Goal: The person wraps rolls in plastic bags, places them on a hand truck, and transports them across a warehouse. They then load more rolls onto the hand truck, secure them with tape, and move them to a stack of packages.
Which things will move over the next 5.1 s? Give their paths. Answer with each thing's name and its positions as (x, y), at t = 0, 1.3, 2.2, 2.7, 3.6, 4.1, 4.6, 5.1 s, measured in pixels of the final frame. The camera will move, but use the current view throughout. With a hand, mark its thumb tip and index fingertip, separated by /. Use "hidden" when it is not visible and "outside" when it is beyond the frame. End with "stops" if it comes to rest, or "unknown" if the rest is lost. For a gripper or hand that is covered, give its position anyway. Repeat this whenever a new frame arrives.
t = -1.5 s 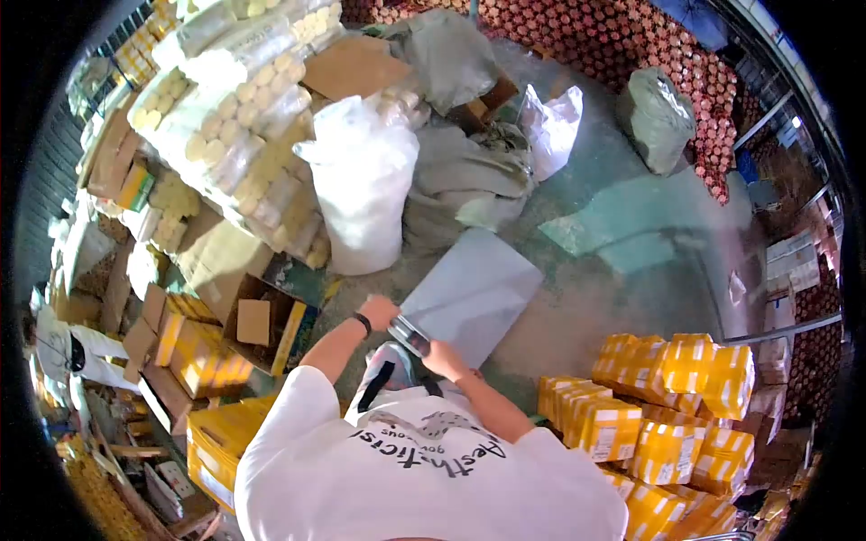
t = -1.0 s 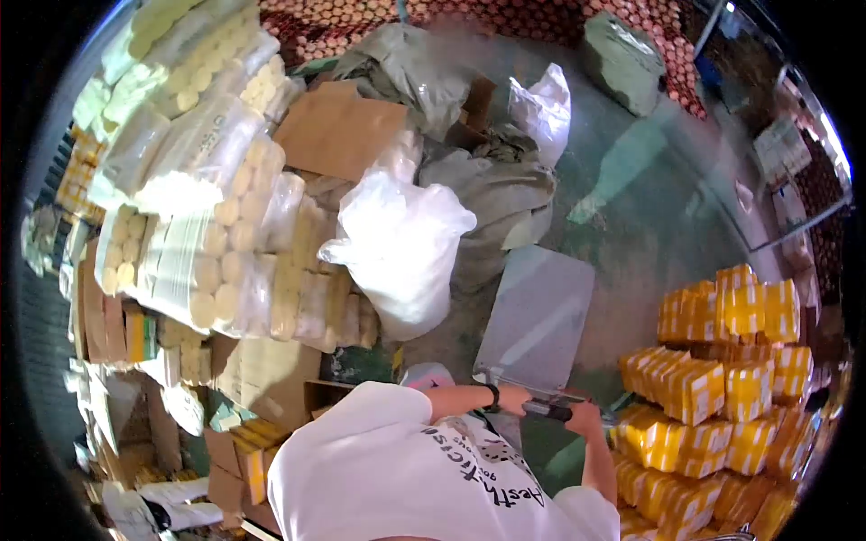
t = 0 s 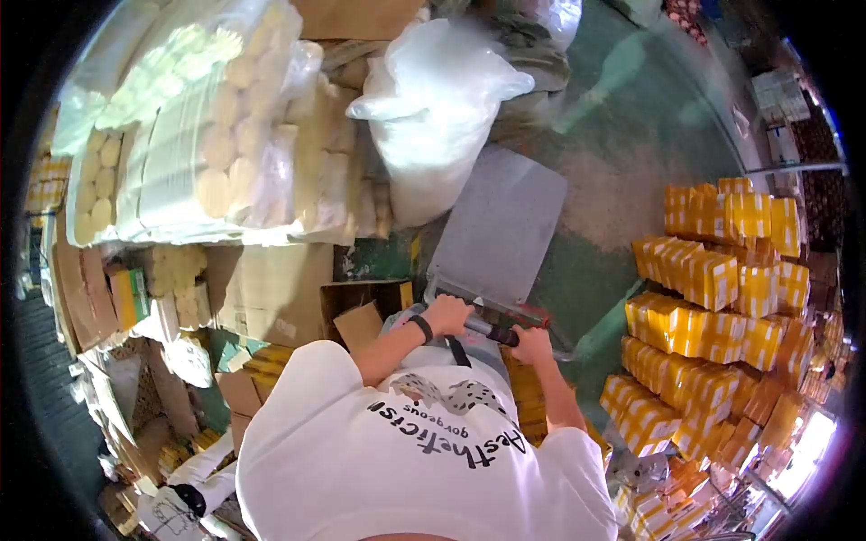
gray platform hand truck: (497, 233) (435, 306) (218, 207) stops
left hand: (459, 326)/(471, 311) (211, 207)/(175, 202) (181, 224)/(158, 206) (53, 233)/(50, 228) (44, 187)/(48, 180) unknown
right hand: (515, 348)/(516, 330) (430, 320)/(436, 309) (395, 293)/(410, 293) unknown

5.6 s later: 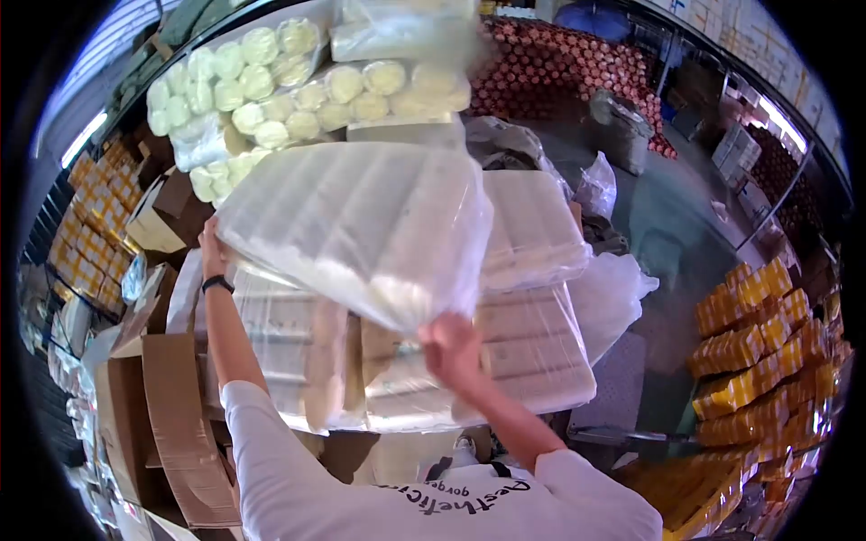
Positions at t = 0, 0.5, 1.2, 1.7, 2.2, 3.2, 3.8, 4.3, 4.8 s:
plastic-wrapped pack of paper rolls: (355, 230) (356, 278) (353, 302) (367, 322) (404, 338) (452, 347) (466, 385) (472, 366) (476, 362)
left hand: (214, 220)/(219, 226) (199, 256)/(209, 251) (201, 266)/(217, 256) (213, 304)/(228, 293) (249, 388)/(253, 384) (332, 432)/(318, 425) (346, 441)/(326, 411) (389, 443)/(376, 428) (401, 453)/(383, 434)
right hand: (425, 329)/(435, 340) (435, 392)/(462, 400) (456, 421)/(473, 424) (493, 436)/(502, 442) (572, 377)/(583, 386) (615, 326)/(605, 348) (630, 412)/(612, 430) (620, 316)/(613, 338) (616, 329)/(612, 331)

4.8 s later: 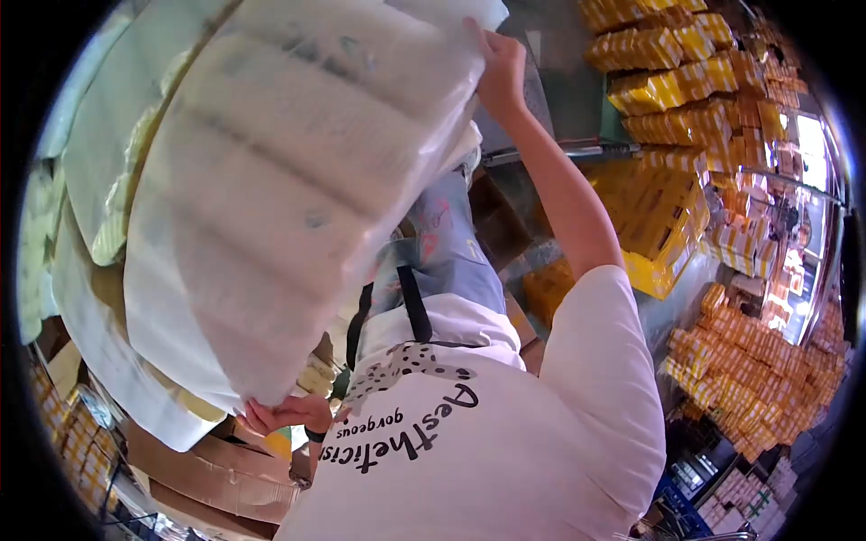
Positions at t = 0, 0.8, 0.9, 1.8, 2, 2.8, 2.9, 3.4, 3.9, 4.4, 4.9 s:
gray platform hand truck: (521, 122) (521, 122) (521, 122) (521, 122) (521, 122) (521, 122) (521, 122) (521, 122) (531, 115) (537, 132) (521, 125)
plastic-wrapped pack of paper rolls: (298, 183) (300, 179) (301, 181) (301, 179) (299, 176) (294, 172) (294, 170) (299, 164) (287, 184) (297, 175) (278, 130)
left hand: (279, 400)/(246, 399) (304, 396)/(255, 404) (318, 399)/(253, 405) (291, 382)/(257, 404) (307, 387)/(258, 401) (286, 372)/(258, 405) (289, 369)/(257, 400) (312, 365)/(272, 403) (323, 371)/(282, 402) (341, 383)/(299, 404) (392, 319)/(382, 323)
right hand: (464, 35)/(460, 41) (462, 23)/(468, 57) (462, 23)/(468, 56) (459, 24)/(460, 51) (462, 23)/(452, 49) (460, 27)/(459, 49) (458, 28)/(459, 50) (597, 172)/(590, 133) (577, 167)/(583, 161) (602, 198)/(618, 190) (556, 229)/(559, 229)

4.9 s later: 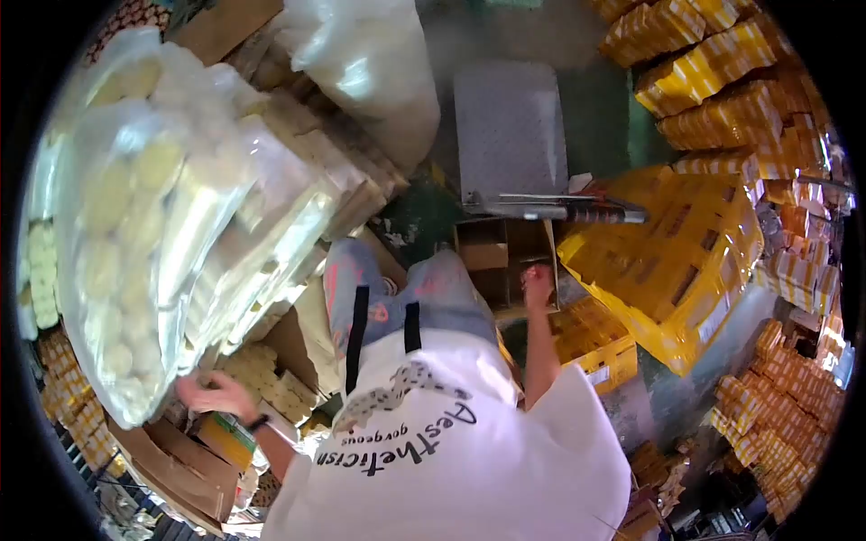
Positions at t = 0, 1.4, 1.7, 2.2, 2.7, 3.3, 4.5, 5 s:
gray platform hand truck: (510, 138) (510, 138) (510, 138) (510, 138) (510, 138) (510, 138) (511, 139) (481, 162)
open cardboard box with blue-green printed side: (505, 264) (468, 269) (433, 282) (492, 385) (520, 412) (507, 433) hidden hidden
left hand: (207, 372)/(191, 374) (271, 299)/(276, 298) (286, 312)/(291, 309) (377, 364)/(386, 336) (325, 327)/(327, 323) (320, 317)/(323, 312) (493, 216)/(490, 214) (444, 260)/(442, 254)
right hand: (528, 270)/(531, 269) (448, 286)/(457, 292) (416, 325)/(424, 329) (471, 461)/(474, 463) (468, 461)/(467, 460) (474, 446)/(479, 440) (556, 242)/(557, 227) (518, 283)/(520, 266)

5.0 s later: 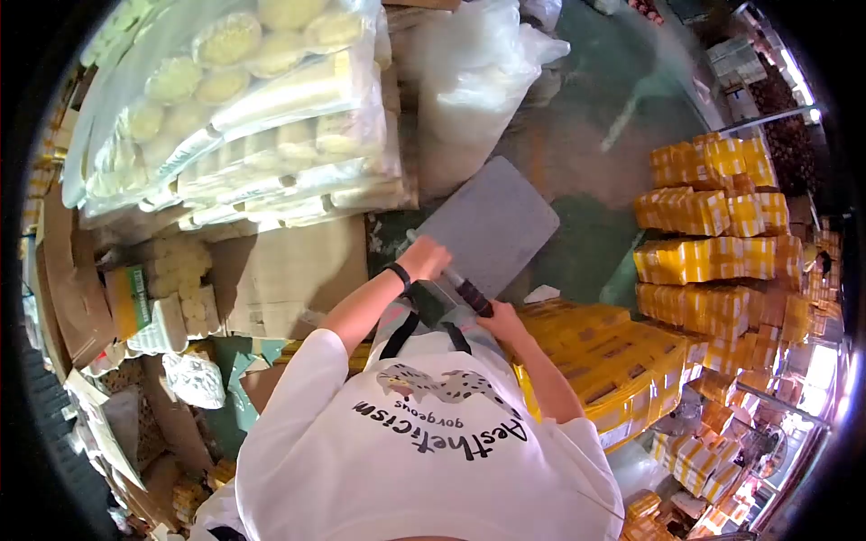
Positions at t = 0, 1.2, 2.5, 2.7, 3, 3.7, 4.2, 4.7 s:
gray platform hand truck: (487, 227) (523, 228) (545, 224) (534, 224) (542, 239) (497, 237) (480, 232) (480, 232)
left hand: (437, 267)/(438, 262) (580, 168)/(589, 166) (649, 290)/(646, 282) (587, 263)/(581, 254) (518, 254)/(513, 251) (452, 265)/(447, 265) (354, 215)/(356, 214) (363, 251)/(367, 250)
right hand: (479, 318)/(486, 308) (616, 236)/(623, 224) (685, 268)/(687, 270) (676, 255)/(678, 255) (676, 268)/(678, 265) (643, 245)/(651, 241) (593, 188)/(592, 160) (655, 459)/(729, 484)

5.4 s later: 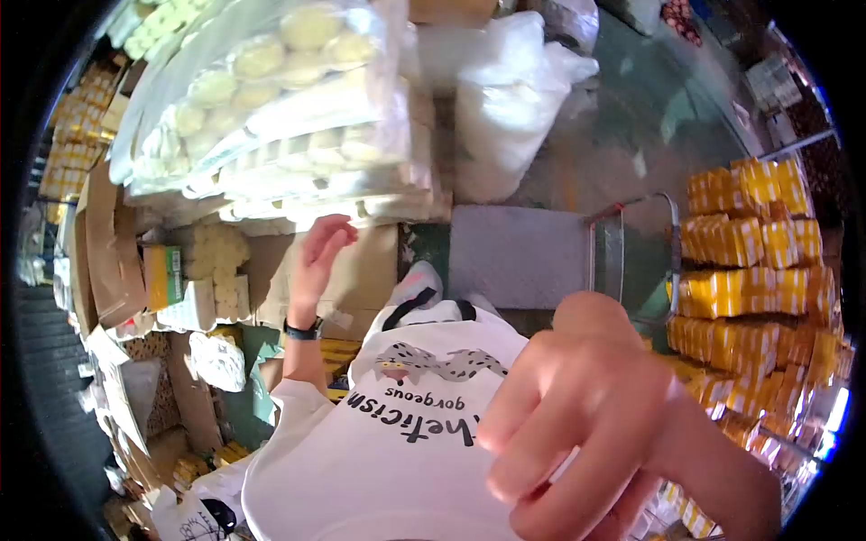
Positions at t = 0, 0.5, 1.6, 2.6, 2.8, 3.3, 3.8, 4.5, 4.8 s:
plastic-wrapped pack of paper rolls: (250, 88) (250, 88) (274, 89) (266, 95) (266, 101) (282, 117) (282, 114) (288, 102) (292, 129)
left hand: (344, 233)/(349, 220) (121, 194)/(112, 197) (139, 183)/(150, 165) (355, 105)/(265, 107) (206, 139)/(189, 157) (131, 170)/(143, 164) (144, 162)/(154, 155) (164, 142)/(168, 139) (172, 148)/(172, 146)
right hand: outside (323, 38)/outside (362, 34)/(367, 57) outside outside/(372, 2) (374, 70)/(363, 94) (414, 57)/(398, 70) outside/(341, 3) (381, 3)/(368, 23)

